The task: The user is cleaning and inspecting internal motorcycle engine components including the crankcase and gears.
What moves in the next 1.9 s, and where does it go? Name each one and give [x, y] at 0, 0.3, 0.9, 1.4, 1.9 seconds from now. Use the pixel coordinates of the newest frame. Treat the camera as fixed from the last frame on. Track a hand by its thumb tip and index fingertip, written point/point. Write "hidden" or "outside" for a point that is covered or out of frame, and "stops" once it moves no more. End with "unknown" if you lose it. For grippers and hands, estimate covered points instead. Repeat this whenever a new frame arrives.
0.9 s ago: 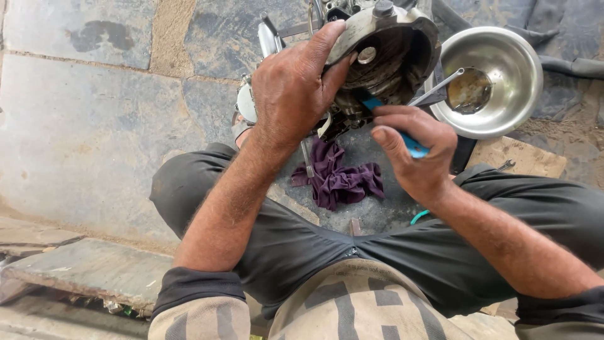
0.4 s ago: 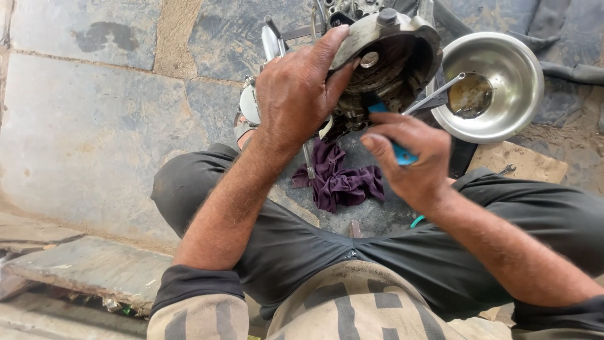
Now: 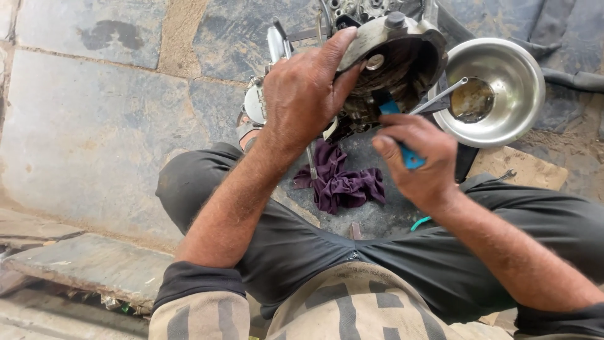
round metal engine side cover: [389, 72] [388, 70] [382, 73] [356, 49] outside
blue-handled scraper blade: [398, 130] [405, 125] [388, 126] [515, 77] [462, 73]
left hand: [359, 69]/[346, 26] [357, 67]/[344, 24] [354, 70]/[343, 28] [323, 43]/[313, 21] outside
right hand: [375, 140]/[377, 136] [383, 128]/[384, 130] [371, 135]/[370, 131] [476, 95]/[504, 75] [456, 59]/[456, 52]

